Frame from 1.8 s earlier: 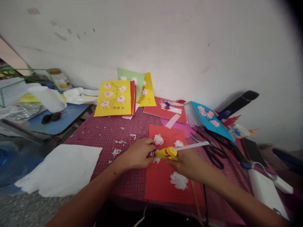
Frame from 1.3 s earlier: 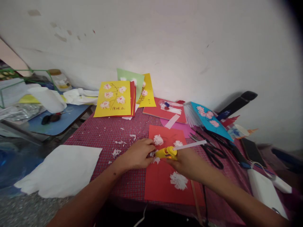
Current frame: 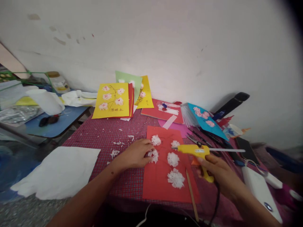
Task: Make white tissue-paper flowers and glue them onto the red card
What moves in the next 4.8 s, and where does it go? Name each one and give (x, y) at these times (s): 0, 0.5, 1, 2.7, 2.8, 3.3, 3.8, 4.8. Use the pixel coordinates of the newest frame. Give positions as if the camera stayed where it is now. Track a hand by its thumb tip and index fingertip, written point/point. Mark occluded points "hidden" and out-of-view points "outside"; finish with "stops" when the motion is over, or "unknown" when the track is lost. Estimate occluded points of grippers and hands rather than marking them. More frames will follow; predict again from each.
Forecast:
yellow hot glue gun: (197, 152) (202, 162) (199, 162) stops
pale pink tissue-paper strip: (170, 122) (170, 122) (170, 122) (174, 119) (175, 117) (176, 128) (193, 167) (165, 137)
left hand: (152, 157)/(155, 154) (154, 149)/(157, 148) (135, 135)/(138, 137) (174, 120)/(171, 117) (174, 119)/(172, 118) (176, 132)/(172, 127) (200, 176)/(195, 161) (169, 139)/(162, 139)
right hand: (196, 157)/(197, 164) (203, 166)/(203, 173) (202, 176)/(202, 175) (199, 194)/(194, 190) (199, 194)/(195, 191) (201, 180)/(193, 176) (201, 162)/(196, 166) (210, 154)/(205, 147)

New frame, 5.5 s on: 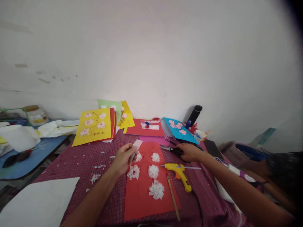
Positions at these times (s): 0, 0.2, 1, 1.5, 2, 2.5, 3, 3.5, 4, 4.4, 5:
black scissors: (174, 150) (175, 150) (150, 149) (148, 150) (146, 149) (148, 147) (146, 145) (146, 146) stops
pale pink tissue-paper strip: (136, 147) (138, 139) (134, 139) (134, 140) (129, 143) (130, 146) (127, 144) (127, 144) (130, 146) (130, 148) (127, 151)
left hand: (138, 147)/(135, 150) (141, 138)/(138, 141) (135, 138)/(134, 140) (136, 139)/(134, 141) (134, 140)/(132, 141) (131, 139)/(131, 139) (129, 137)/(129, 138) (129, 142)/(129, 138) (133, 146)/(134, 138) (133, 148)/(135, 138) (130, 146)/(132, 137)
right hand: (183, 155)/(177, 150) (184, 156)/(177, 150) (150, 155)/(146, 150) (146, 155)/(143, 150) (142, 152)/(142, 151) (146, 148)/(149, 151) (147, 144)/(150, 149) (146, 146)/(151, 151) (147, 152)/(146, 153) (146, 153)/(145, 154) (146, 150)/(147, 152)

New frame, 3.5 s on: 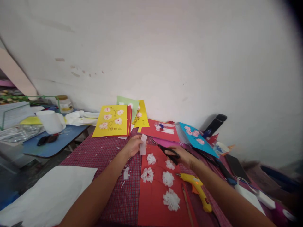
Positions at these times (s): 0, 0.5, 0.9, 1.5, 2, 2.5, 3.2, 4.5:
black scissors: (166, 150) (164, 153) (164, 153) (164, 151) (167, 153) (167, 153) (180, 152) (187, 157)
pale pink tissue-paper strip: (143, 144) (145, 147) (146, 148) (141, 151) (139, 149) (140, 149) stops
small tissue-paper square: hidden hidden hidden (153, 144) (153, 144) (153, 144) (153, 144) (164, 153)
left hand: (145, 142)/(145, 138) (150, 147)/(150, 139) (149, 149)/(151, 139) (146, 146)/(147, 138) (140, 143)/(144, 138) (147, 149)/(150, 142) (146, 142)/(147, 144) (151, 148)/(155, 147)
right hand: (165, 151)/(169, 156) (164, 157)/(163, 157) (164, 158)/(161, 158) (164, 154)/(164, 157) (168, 153)/(171, 160) (169, 154)/(170, 160) (181, 157)/(180, 154) (192, 212)/(188, 203)

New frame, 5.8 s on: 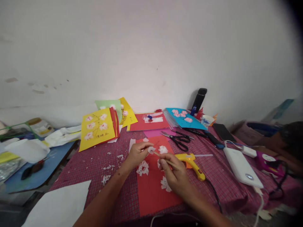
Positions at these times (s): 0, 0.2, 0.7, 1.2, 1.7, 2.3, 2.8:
pointed wooden stick: (167, 161) (167, 159) (171, 153) (164, 148) (148, 151) (145, 154) (146, 164)
small tissue-paper square: (151, 150) (151, 149) (153, 149) (157, 153) (145, 153) (142, 160) (142, 165)
left hand: (149, 148)/(153, 145) (151, 147)/(153, 143) (153, 150)/(155, 144) (156, 158)/(162, 155) (145, 159)/(149, 153) (138, 162)/(146, 159) (139, 163)/(141, 166)
right hand: (162, 160)/(158, 161) (163, 159)/(159, 158) (167, 152)/(163, 152) (160, 151)/(160, 154) (146, 153)/(145, 155) (143, 161)/(144, 166) (144, 164)/(143, 168)

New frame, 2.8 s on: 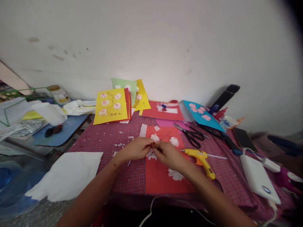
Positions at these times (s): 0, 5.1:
pointed wooden stick: (160, 150) (205, 173)
left hand: (150, 148)/(152, 151) (143, 138)/(148, 139)
right hand: (155, 150)/(153, 153) (197, 173)/(195, 168)

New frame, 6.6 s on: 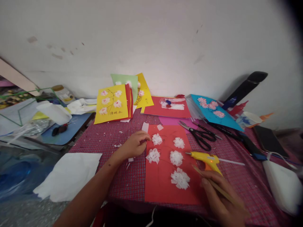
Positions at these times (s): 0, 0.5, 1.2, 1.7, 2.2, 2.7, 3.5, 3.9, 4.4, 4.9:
yellow hot glue gun: (208, 160) (208, 160) (208, 161) (238, 171) (189, 182) (171, 177) (171, 174) (171, 174) (170, 169) (171, 165)
pointed wooden stick: (216, 186) (201, 188) stops
left hand: (146, 142)/(152, 142) (150, 149)/(153, 151) (145, 148)/(153, 146) (146, 147)/(152, 146) (145, 149)/(152, 147) (146, 151)/(151, 148) stops
right hand: (204, 181)/(202, 175) (207, 190)/(191, 178) (214, 171)/(214, 170) (230, 181)/(231, 189) (183, 188)/(187, 192) (175, 181)/(173, 182) (174, 177)/(174, 179) (174, 177)/(174, 179) (172, 174)/(173, 176) (171, 169)/(174, 175)

